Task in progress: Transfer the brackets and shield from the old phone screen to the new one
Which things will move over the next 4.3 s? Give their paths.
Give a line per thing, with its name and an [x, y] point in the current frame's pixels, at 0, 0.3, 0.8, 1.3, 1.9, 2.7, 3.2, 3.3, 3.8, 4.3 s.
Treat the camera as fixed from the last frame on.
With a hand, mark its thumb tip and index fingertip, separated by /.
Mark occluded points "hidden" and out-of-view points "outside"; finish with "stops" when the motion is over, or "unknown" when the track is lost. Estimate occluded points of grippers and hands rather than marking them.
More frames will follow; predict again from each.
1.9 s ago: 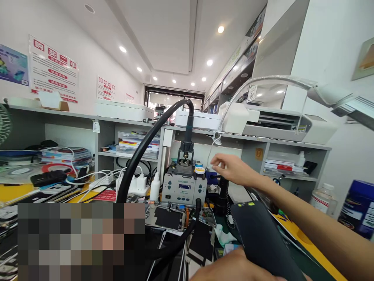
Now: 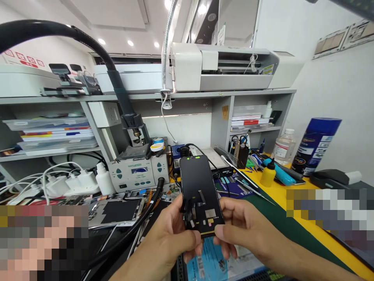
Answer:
left hand: [210, 238]/[210, 205] [210, 223]/[209, 207] [214, 227]/[209, 218] [215, 230]/[213, 217] [215, 229]/[214, 215] [214, 227]/[212, 215] [216, 226]/[212, 214] [216, 226]/[211, 215] [216, 226]/[212, 217] [210, 212]/[212, 218]
right hand: [212, 232]/[213, 227] [213, 233]/[216, 228] [213, 234]/[215, 234] [211, 229]/[208, 228] [210, 233]/[210, 229] [212, 240]/[209, 229] [210, 237]/[211, 227] [209, 237]/[211, 226] [208, 243]/[201, 223] [219, 235]/[200, 209]

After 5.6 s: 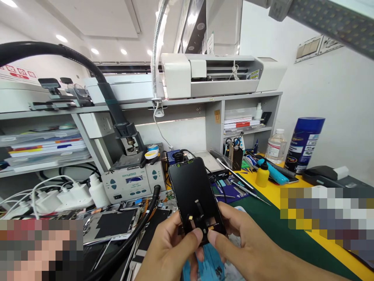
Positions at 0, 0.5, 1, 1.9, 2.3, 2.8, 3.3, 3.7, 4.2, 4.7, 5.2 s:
black phone screen with flex cables: [196, 201] [194, 200] [190, 200] [193, 202] [193, 202] [192, 202] [187, 198] [197, 201] [198, 201] [201, 197] [200, 197]
left hand: [206, 226]/[206, 227] [205, 222]/[203, 222] [204, 221]/[200, 209] [208, 226]/[204, 215] [210, 226]/[205, 218] [207, 223]/[204, 220] [201, 219]/[196, 224] [208, 226]/[207, 219] [209, 237]/[211, 216] [203, 225]/[204, 217] [198, 221]/[202, 217]
right hand: [205, 243]/[195, 223] [207, 233]/[203, 220] [212, 227]/[212, 226] [215, 229]/[210, 233] [216, 228]/[209, 235] [215, 231]/[208, 235] [224, 235]/[215, 233] [205, 238]/[205, 241] [206, 232]/[209, 236] [207, 228]/[210, 234] [207, 227]/[211, 235]

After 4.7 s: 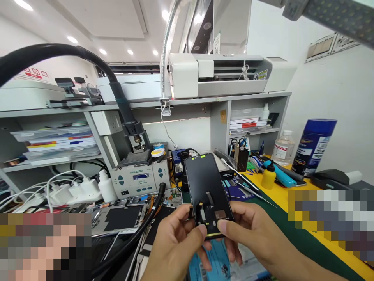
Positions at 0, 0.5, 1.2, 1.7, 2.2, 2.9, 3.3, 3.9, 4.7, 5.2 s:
black phone screen with flex cables: [208, 195] [207, 196] [206, 196] [207, 196] [206, 197] [206, 198] [206, 197] [206, 198] [203, 204] [200, 207]
left hand: [211, 222]/[211, 215] [206, 218]/[208, 215] [209, 217]/[208, 220] [203, 219]/[207, 217] [207, 218]/[206, 223] [206, 215]/[207, 222] [209, 212]/[207, 222] [205, 208]/[206, 215] [201, 210]/[203, 222] [202, 216]/[202, 228]
right hand: [215, 226]/[217, 231] [214, 224]/[218, 232] [214, 225]/[218, 232] [214, 222]/[218, 231] [213, 224]/[218, 231] [213, 225]/[217, 233] [213, 220]/[217, 229] [213, 225]/[217, 233] [213, 233]/[216, 238] [213, 237]/[217, 240]

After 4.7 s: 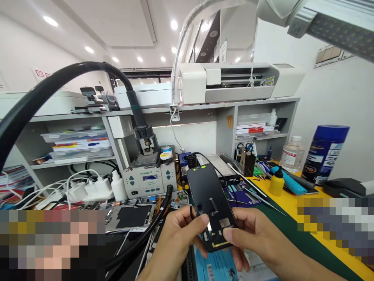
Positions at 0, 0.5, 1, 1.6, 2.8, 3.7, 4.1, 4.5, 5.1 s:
black phone screen with flex cables: [211, 206] [208, 209] [207, 211] [208, 208] [215, 193] [224, 207] [218, 205] [218, 216] [220, 222]
left hand: [210, 212]/[211, 224] [210, 217]/[210, 229] [203, 207]/[203, 227] [199, 205]/[204, 221] [217, 227]/[217, 227] [203, 206]/[209, 209] [200, 201]/[205, 203] [207, 208]/[211, 210] [214, 215]/[218, 210]
right hand: [221, 234]/[223, 240] [221, 238]/[225, 242] [219, 237]/[223, 242] [220, 234]/[223, 243] [219, 223]/[220, 233] [238, 199]/[246, 218] [234, 197]/[235, 203] [231, 209]/[229, 202] [226, 206]/[226, 208]

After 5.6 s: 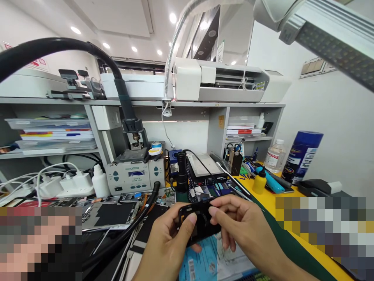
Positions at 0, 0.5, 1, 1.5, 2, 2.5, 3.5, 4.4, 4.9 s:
black phone screen with flex cables: [203, 221] [202, 222] [202, 223] [203, 225] [203, 224] [204, 225] [208, 225] [214, 219] [210, 220]
left hand: [200, 214]/[204, 209] [201, 215]/[205, 213] [201, 213]/[207, 212] [203, 215]/[210, 214] [201, 217]/[209, 212] [202, 215]/[209, 209] [204, 214]/[209, 212] [199, 211]/[202, 205] [200, 208]/[196, 209]
right hand: [209, 206]/[209, 208] [209, 211]/[212, 217] [213, 207]/[215, 216] [214, 205]/[217, 214] [214, 205]/[216, 213] [210, 206]/[216, 212] [212, 205]/[216, 213] [228, 192]/[234, 193] [214, 206]/[214, 200]

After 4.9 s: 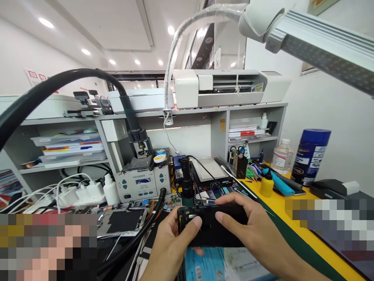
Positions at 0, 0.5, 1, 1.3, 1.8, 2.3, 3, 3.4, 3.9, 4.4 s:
black phone screen with flex cables: [213, 226] [212, 229] [212, 229] [213, 227] [214, 227] [216, 229] [219, 235] [219, 235] [204, 235] [138, 203]
left hand: [202, 214]/[200, 215] [193, 207]/[195, 220] [192, 208]/[196, 217] [195, 209]/[200, 211] [195, 210]/[201, 211] [198, 213]/[201, 211] [199, 215]/[196, 211] [199, 217]/[196, 215] [195, 217]/[192, 223] [124, 202]/[129, 198]
right hand: [218, 211]/[217, 206] [217, 213]/[217, 211] [218, 210]/[219, 208] [215, 210]/[219, 208] [217, 209]/[220, 211] [218, 211]/[223, 221] [224, 215]/[222, 215] [224, 214]/[221, 215] [221, 201]/[214, 204] [204, 196]/[206, 196]

